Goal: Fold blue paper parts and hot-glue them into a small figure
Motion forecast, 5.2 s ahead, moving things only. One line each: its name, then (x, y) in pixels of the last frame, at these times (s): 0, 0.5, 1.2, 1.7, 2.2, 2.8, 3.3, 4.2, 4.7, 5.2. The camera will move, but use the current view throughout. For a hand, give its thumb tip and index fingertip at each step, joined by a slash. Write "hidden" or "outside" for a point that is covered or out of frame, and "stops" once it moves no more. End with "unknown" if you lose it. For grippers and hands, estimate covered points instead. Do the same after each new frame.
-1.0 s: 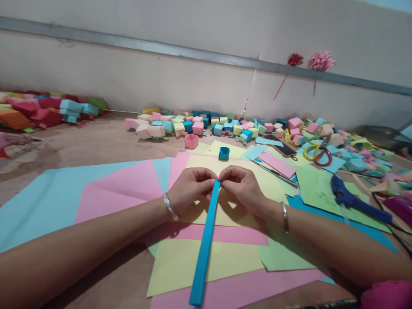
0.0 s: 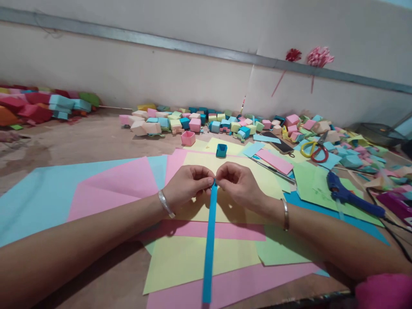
dark blue paper strip: (210, 240) (230, 161) (211, 143) (218, 150) (211, 219) (229, 217) (229, 220) (219, 212) (226, 163) (216, 147)
left hand: (220, 181)/(216, 184) (216, 176)/(212, 176) (217, 179)/(214, 179) (215, 180)/(213, 179) (215, 183)/(211, 178) (216, 185)/(212, 182) (218, 181)/(214, 186) (215, 173)/(212, 179) (218, 174)/(215, 178) (218, 178)/(215, 178)
right hand: (220, 181)/(220, 183) (219, 177)/(216, 178) (217, 178)/(218, 177) (217, 179)/(218, 178) (218, 182)/(215, 181) (217, 183)/(219, 181) (218, 182)/(218, 182) (219, 180)/(211, 180) (218, 178)/(218, 181) (217, 179)/(217, 173)

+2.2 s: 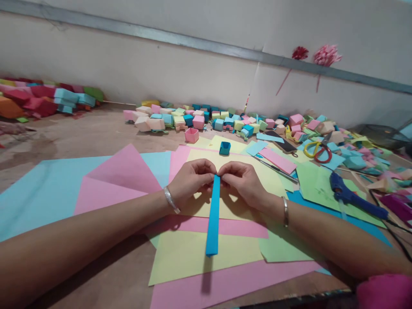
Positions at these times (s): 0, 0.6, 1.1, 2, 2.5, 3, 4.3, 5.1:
dark blue paper strip: (214, 215) (233, 213) (233, 216) (223, 208) (230, 160) (221, 143) (229, 201) (213, 203)
left hand: (219, 179)/(215, 175) (220, 182)/(216, 179) (222, 177)/(218, 182) (219, 170)/(216, 175) (222, 171)/(219, 175) (223, 175)/(219, 174) (222, 179)/(220, 178) (222, 174)/(217, 168)

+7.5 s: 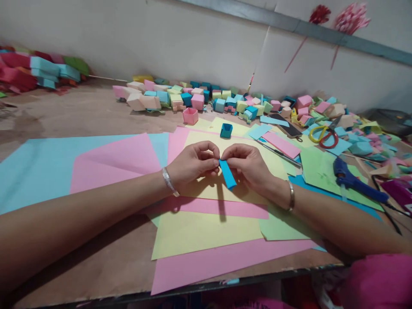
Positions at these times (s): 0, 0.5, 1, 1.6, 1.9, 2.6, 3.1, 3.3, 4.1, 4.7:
dark blue paper strip: (227, 173) (223, 176) (223, 183) (219, 160) (223, 145) (216, 152) (220, 170) (217, 173) (212, 171) (224, 153)
right hand: (225, 163)/(224, 160) (228, 160)/(221, 161) (225, 163)/(226, 158) (222, 161)/(221, 162) (220, 157)/(227, 156) (222, 161)/(222, 159) (227, 161)/(222, 160) (223, 161)/(222, 163) (224, 166)/(217, 164) (223, 161)/(224, 154)

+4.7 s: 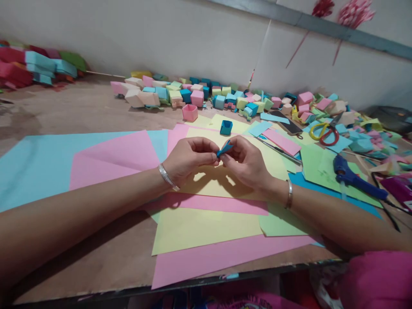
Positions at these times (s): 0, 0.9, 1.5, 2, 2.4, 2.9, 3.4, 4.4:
dark blue paper strip: (224, 150) (220, 161) (219, 164) (218, 164) (218, 155) (218, 152) (219, 152) (219, 160)
left hand: (222, 160)/(219, 153) (222, 165)/(217, 156) (223, 164)/(219, 158) (223, 160)/(218, 157) (223, 156)/(218, 154) (223, 161)/(220, 153) (221, 160)/(221, 155) (219, 164)/(220, 162)
right hand: (222, 158)/(224, 151) (222, 161)/(225, 157) (223, 159)/(223, 159) (225, 160)/(222, 161) (223, 160)/(222, 161) (222, 157)/(221, 152) (223, 156)/(219, 154) (224, 163)/(222, 160)

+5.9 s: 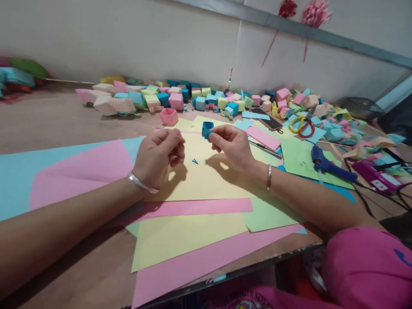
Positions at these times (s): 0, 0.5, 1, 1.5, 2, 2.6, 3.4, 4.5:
light blue paper strip: (256, 116) (256, 116) (256, 116) (256, 116) (256, 116) (246, 112) (220, 157) (218, 181)
left hand: (183, 131)/(182, 143) (209, 227)/(193, 230) (207, 208)/(190, 210) (200, 186)/(191, 192) (202, 184)/(193, 188) (201, 191)/(191, 199) (198, 167)/(200, 155) (195, 173)/(192, 185)
right hand: (209, 138)/(209, 135) (209, 159)/(201, 163) (200, 174)/(200, 176) (193, 169)/(195, 170) (194, 169)/(194, 169) (253, 112)/(248, 115) (224, 160)/(219, 161) (236, 172)/(233, 177)

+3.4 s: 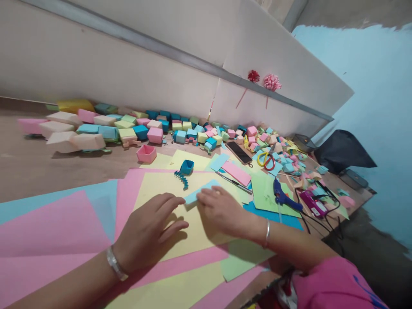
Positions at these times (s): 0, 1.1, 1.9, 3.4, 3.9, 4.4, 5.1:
light blue paper strip: (201, 193) (199, 222) (201, 225) (194, 216) (194, 214) (197, 214) (195, 220)
left hand: (183, 222)/(184, 209) (178, 228)/(174, 241) (183, 219)/(179, 226) (182, 210)/(187, 202) (178, 215)/(182, 210) (179, 214)/(180, 218) (180, 217)/(183, 217)
right hand: (206, 207)/(201, 206) (218, 218)/(214, 223) (216, 220)/(215, 218) (207, 219)/(206, 212) (211, 215)/(206, 209) (214, 206)/(210, 206) (209, 211)/(208, 214)

